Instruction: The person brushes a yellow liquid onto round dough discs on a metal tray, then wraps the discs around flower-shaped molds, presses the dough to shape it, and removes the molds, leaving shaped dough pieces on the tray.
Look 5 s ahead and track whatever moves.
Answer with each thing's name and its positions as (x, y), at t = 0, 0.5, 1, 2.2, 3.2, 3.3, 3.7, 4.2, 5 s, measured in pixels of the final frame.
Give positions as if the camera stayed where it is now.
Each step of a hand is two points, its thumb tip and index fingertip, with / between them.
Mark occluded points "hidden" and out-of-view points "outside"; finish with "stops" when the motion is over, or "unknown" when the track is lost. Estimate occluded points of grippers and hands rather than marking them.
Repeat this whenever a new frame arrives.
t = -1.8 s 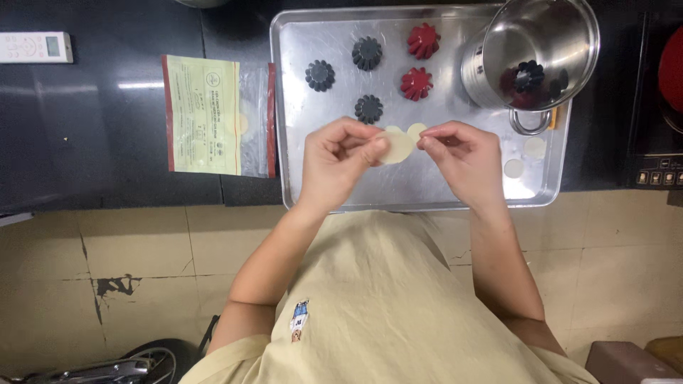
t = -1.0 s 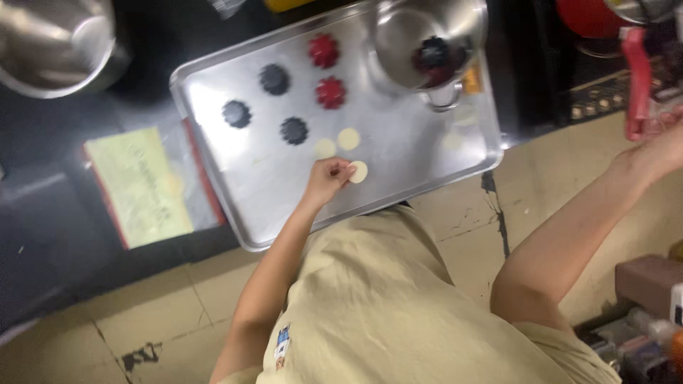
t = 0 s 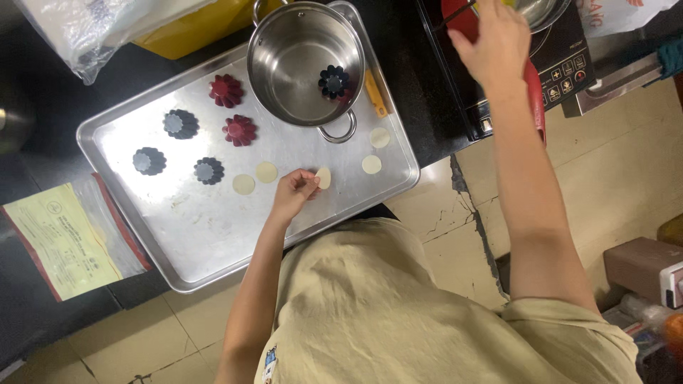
round dough disc: (322, 178) (312, 189) (301, 161) (301, 160) (302, 168) stops
black-handled brush: (459, 13) (597, 41) (475, 111) (382, 169) (356, 169) (341, 173) (344, 175) (367, 163) (599, 27)
left hand: (318, 179)/(317, 181) (299, 190)/(295, 189) (280, 169)/(276, 170) (280, 173)/(277, 169) (273, 180)/(267, 178) (273, 179)/(268, 177) (250, 186)/(249, 180) (246, 193)/(236, 183) (267, 180)/(266, 175)
right hand: (457, 33)/(478, 5) (600, 34)/(598, 18) (595, 139)/(579, 129) (384, 166)/(375, 167) (352, 167)/(344, 169) (347, 171)/(340, 172) (346, 173)/(342, 172) (363, 155)/(361, 157) (581, 9)/outside

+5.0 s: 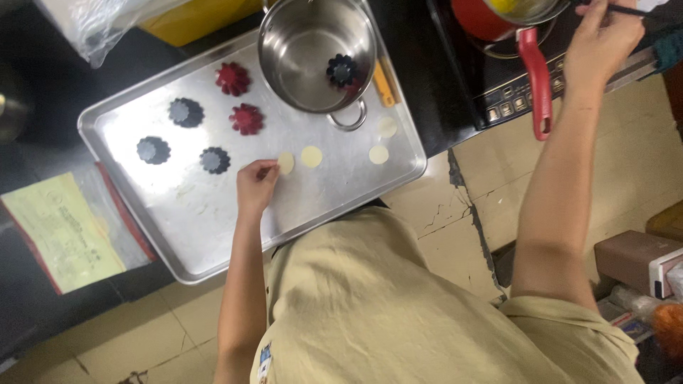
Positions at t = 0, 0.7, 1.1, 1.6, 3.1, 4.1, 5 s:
round dough disc: (285, 163) (265, 172) (265, 172) (262, 173) (265, 173) (258, 199) (258, 203)
black-handled brush: (619, 10) (327, 167) (322, 168) (324, 168) (346, 158) (328, 174) (315, 181)
left hand: (278, 167)/(277, 162) (254, 176)/(248, 177) (254, 175)/(248, 177) (252, 177)/(250, 171) (258, 175)/(257, 173) (255, 220)/(259, 209) (250, 208)/(244, 212)
right hand: outside (327, 165)/(321, 163) (320, 167)/(316, 167) (322, 166)/(317, 166) (345, 155)/(338, 156) (328, 172)/(322, 174) (311, 179)/(309, 179)

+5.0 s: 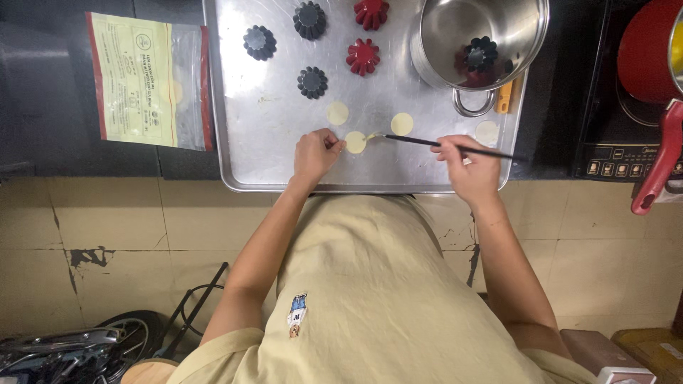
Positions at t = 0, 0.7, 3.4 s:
round dough disc: (337, 113) (338, 112) (485, 178)
black-handled brush: (444, 146) (423, 146) outside
left hand: (343, 144)/(334, 145) (335, 114)/(328, 109) (477, 170)/(490, 160)
right hand: (443, 142)/(438, 141) (423, 143)/(422, 142) outside

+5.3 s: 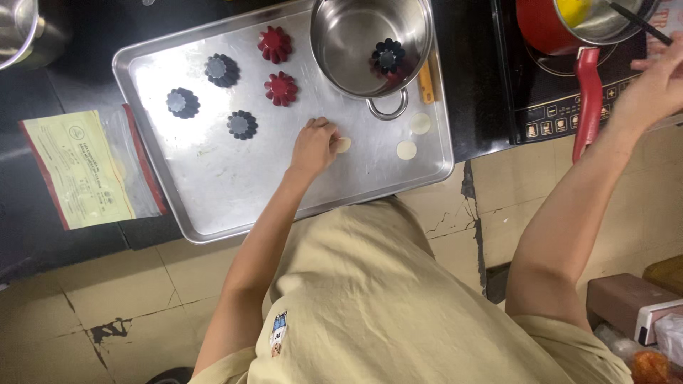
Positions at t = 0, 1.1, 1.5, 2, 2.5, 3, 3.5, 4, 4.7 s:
black-handled brush: (646, 26) (548, 86) (356, 160) (368, 163) (418, 171) (411, 150) (397, 150) stops
red flower-shaped mold: (281, 89) (281, 89) (281, 89) (281, 89) (281, 89) (281, 91) (279, 109) (267, 104) (245, 108)
black flower-shaped mold: (388, 54) (388, 54) (388, 54) (388, 54) (388, 54) (388, 54) (378, 58) (375, 39) (260, 172)
red flower-shaped mold: hidden hidden hidden hidden hidden hidden hidden (354, 53) (248, 156)
left hand: (338, 143)/(335, 140) (293, 142)/(283, 138) (291, 141)/(281, 139) (291, 144)/(281, 141) (289, 144)/(281, 141) (279, 109)/(267, 72) (279, 129)/(267, 96) (273, 123)/(251, 83) (235, 167)/(242, 156)
right hand: outside/(682, 19) (606, 130)/(600, 124) (351, 158)/(349, 158) (356, 159)/(353, 160) (412, 168)/(408, 166) (404, 175)/(403, 165) (364, 75)/(364, 44) (351, 64)/(347, 21) (253, 174)/(244, 140)

